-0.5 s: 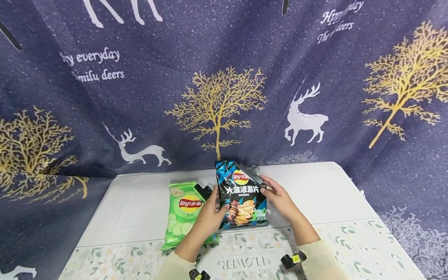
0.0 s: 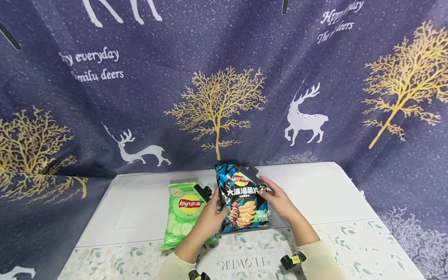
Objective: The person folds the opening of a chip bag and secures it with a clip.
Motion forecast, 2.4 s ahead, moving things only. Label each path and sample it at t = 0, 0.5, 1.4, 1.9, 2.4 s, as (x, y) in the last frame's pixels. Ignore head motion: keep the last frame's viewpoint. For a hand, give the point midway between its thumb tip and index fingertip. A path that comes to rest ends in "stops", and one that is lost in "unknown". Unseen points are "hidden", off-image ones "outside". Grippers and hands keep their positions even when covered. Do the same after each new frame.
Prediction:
left hand: (223, 197) (224, 201) (228, 204) stops

